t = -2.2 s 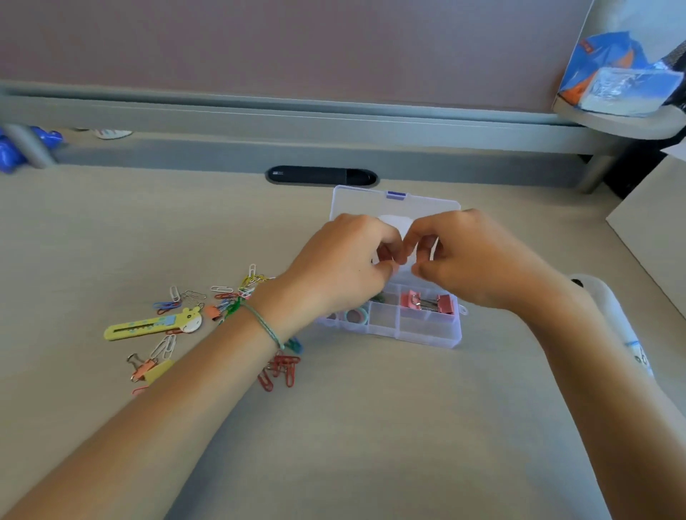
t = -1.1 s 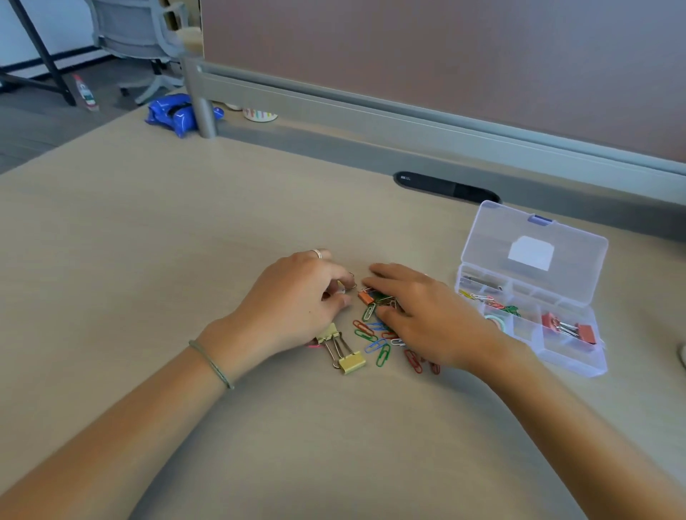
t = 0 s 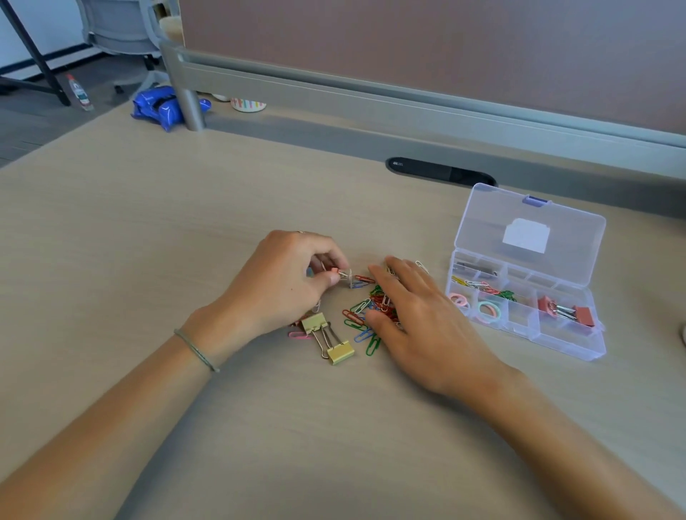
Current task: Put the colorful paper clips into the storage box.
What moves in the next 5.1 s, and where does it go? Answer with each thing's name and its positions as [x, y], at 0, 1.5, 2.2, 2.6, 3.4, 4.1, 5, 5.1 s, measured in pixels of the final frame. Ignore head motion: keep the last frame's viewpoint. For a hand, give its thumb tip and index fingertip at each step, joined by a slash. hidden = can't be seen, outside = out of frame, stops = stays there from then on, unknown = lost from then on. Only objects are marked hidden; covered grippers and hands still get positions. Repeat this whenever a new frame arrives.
bunch of colorful paper clips: [376, 307] hidden [415, 261] [440, 249] [486, 263] [488, 278] [486, 284] [486, 285]
left hand: [335, 276]/[346, 270] [320, 250]/[338, 252] [435, 258]/[461, 241] [452, 231]/[466, 220] [501, 203]/[487, 239] [496, 203]/[499, 253] [501, 207]/[499, 257] [500, 207]/[498, 256]
right hand: [367, 308]/[371, 267] [360, 289]/[373, 290] [407, 233]/[427, 250] [468, 212]/[448, 211] [508, 335]/[501, 240] [504, 343]/[489, 244] [505, 342]/[488, 263] [504, 343]/[488, 266]

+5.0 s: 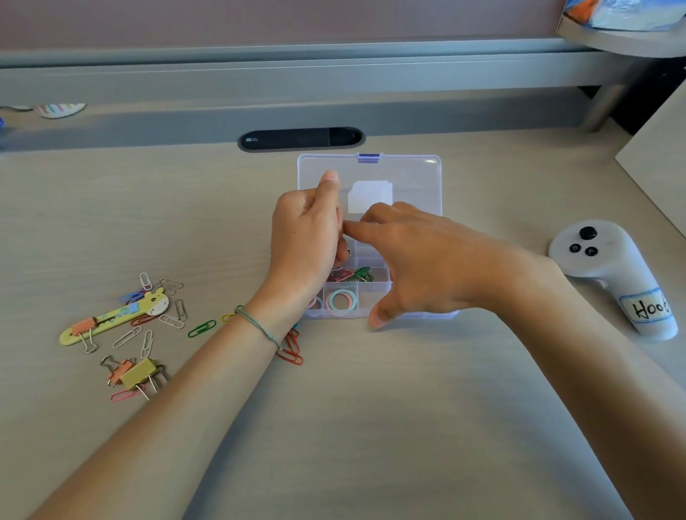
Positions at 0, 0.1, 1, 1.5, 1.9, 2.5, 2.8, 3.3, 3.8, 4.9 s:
bunch of colorful paper clips: [339, 264] [339, 265] [338, 266] [367, 257] [370, 260] [363, 266] [358, 271] [352, 272] [339, 274] [296, 286]
bunch of green, yellow and red paper clips: [290, 342] [290, 342] [290, 342] [290, 342] [290, 342] [290, 342] [290, 342] [290, 342] [290, 342] [267, 318]
left hand: [329, 173]/[336, 232] [329, 173]/[336, 232] [324, 163]/[321, 209] [364, 172]/[367, 224] [370, 171]/[385, 226] [376, 166]/[402, 227] [373, 168]/[402, 227] [347, 255]/[335, 250] [317, 254]/[325, 253] [267, 300]/[273, 284]
right hand: [363, 326]/[338, 239] [362, 327]/[339, 242] [362, 293]/[344, 204] [400, 267]/[367, 234] [421, 258]/[388, 245] [429, 250]/[401, 246] [428, 249]/[409, 246] [362, 240]/[361, 242] [380, 250]/[386, 254] [300, 322]/[276, 252]

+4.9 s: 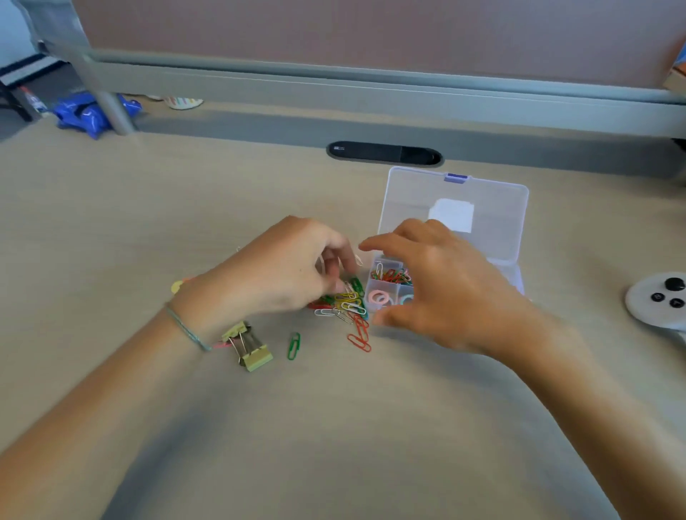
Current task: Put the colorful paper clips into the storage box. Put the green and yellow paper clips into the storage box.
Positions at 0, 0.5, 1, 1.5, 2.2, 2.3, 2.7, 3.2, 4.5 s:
bunch of green, yellow and red paper clips: [343, 305] [345, 308] [336, 330] [334, 336] [294, 310] [298, 311] hidden hidden [400, 209]
left hand: [343, 289]/[352, 275] [359, 357]/[350, 269] [322, 327]/[345, 298] [323, 323]/[341, 309] [270, 306]/[302, 303] [258, 314]/[298, 310] [293, 319]/[326, 316] [274, 247]/[308, 243] [407, 189]/[416, 203]
right hand: [374, 314]/[361, 247] [410, 307]/[380, 245] [366, 341]/[343, 306] [359, 327]/[348, 317] [300, 328]/[318, 318] [306, 326]/[327, 330] [293, 317]/[340, 326] [294, 256]/[329, 286] [434, 283]/[429, 222]

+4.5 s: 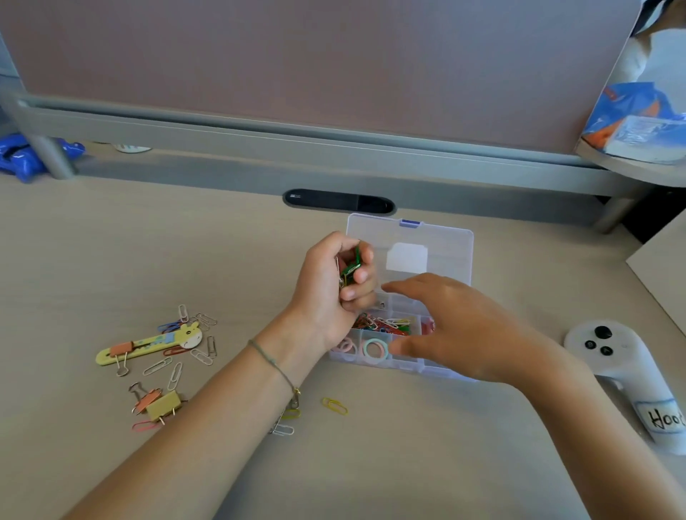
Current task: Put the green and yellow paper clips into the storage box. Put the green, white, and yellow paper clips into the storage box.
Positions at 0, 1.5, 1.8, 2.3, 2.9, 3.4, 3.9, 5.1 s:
bunch of green, yellow and red paper clips: [349, 268] [373, 294] [369, 314] [367, 324] [364, 323] [358, 323] [364, 326] [367, 320]
left hand: [357, 245]/[365, 262] [368, 242]/[387, 293] [370, 241]/[393, 295] [385, 239]/[411, 305] [351, 314]/[356, 312] [347, 317]/[349, 320] [347, 318]/[364, 315] [246, 399]/[275, 395]
right hand: [386, 341]/[380, 277] [389, 370]/[376, 292] [394, 366]/[382, 302] [402, 350]/[384, 285] [376, 307]/[363, 300] [381, 323]/[368, 321] [387, 317]/[362, 319] [348, 403]/[343, 399]

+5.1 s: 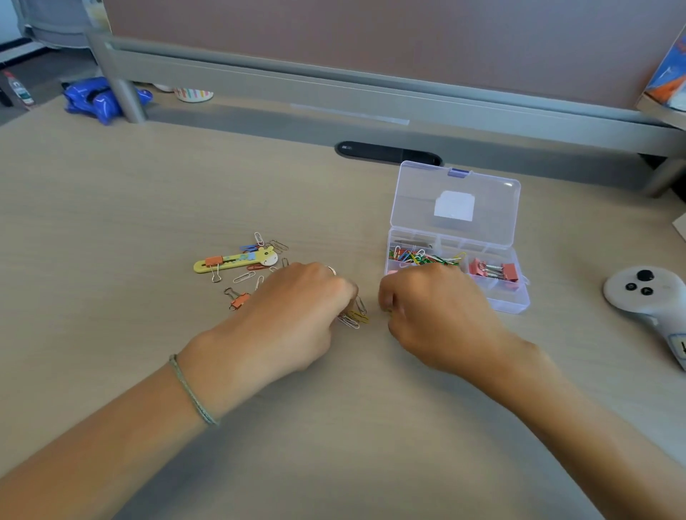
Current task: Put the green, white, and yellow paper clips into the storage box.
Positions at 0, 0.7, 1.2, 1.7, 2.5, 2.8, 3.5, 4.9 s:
small bunch of green paper clips: hidden [314, 279] [335, 285] [350, 271] [374, 248] [419, 237] [410, 250] [415, 255]
small bunch of white and yellow paper clips: [355, 315] [346, 311] [351, 311] [370, 309] [437, 235] [456, 229] [445, 240] [455, 245]
left hand: [322, 306]/[344, 306] [306, 280]/[328, 253] [326, 279]/[350, 271] [311, 268]/[329, 278] [364, 249]/[380, 240] [403, 229]/[428, 231] [400, 239]/[421, 242] [408, 246]/[418, 245]
right hand: [407, 317]/[404, 312] [352, 314]/[343, 297] [376, 312]/[364, 313] [406, 310]/[391, 313] [439, 235]/[430, 227] [458, 228]/[440, 225] [451, 235]/[424, 233] [479, 242]/[473, 246]

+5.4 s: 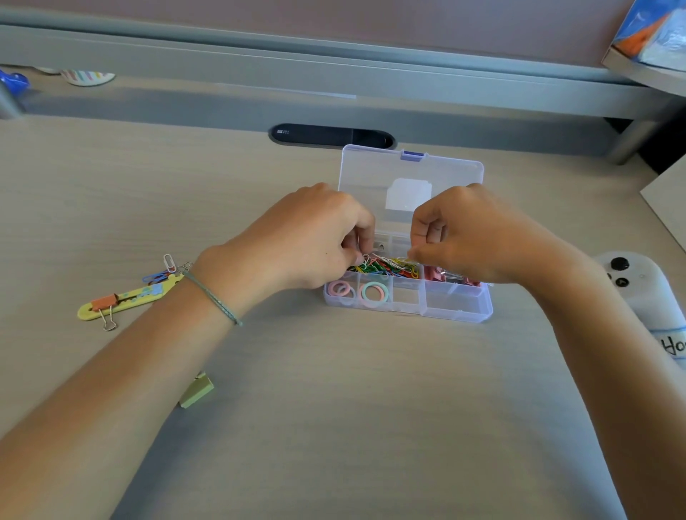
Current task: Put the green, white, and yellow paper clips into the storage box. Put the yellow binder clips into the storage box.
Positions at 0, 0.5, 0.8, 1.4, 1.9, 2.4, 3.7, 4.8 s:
small bunch of white and yellow paper clips: [397, 263] [368, 271] [368, 271] [368, 271] [368, 271] hidden hidden hidden
yellow binder clip: [196, 390] [196, 390] [196, 390] [196, 390] [197, 379] [261, 314] [469, 297] [486, 306]
yellow binder clip: [168, 358] [168, 358] [168, 358] [168, 358] [156, 358] [165, 325] [428, 277] [429, 288]
left hand: [354, 253]/[365, 252] [353, 246]/[363, 248] [356, 222]/[362, 223] [143, 310]/[152, 311] [151, 381]/[166, 353] [167, 348]/[164, 330] [452, 297]/[442, 275] [447, 300]/[441, 272]
right hand: [414, 248]/[420, 256] [410, 243]/[415, 251] [377, 249]/[398, 254] [136, 390]/[177, 360] [152, 402]/[155, 369] [242, 330]/[247, 306] [464, 301]/[479, 292] [495, 286]/[475, 291]

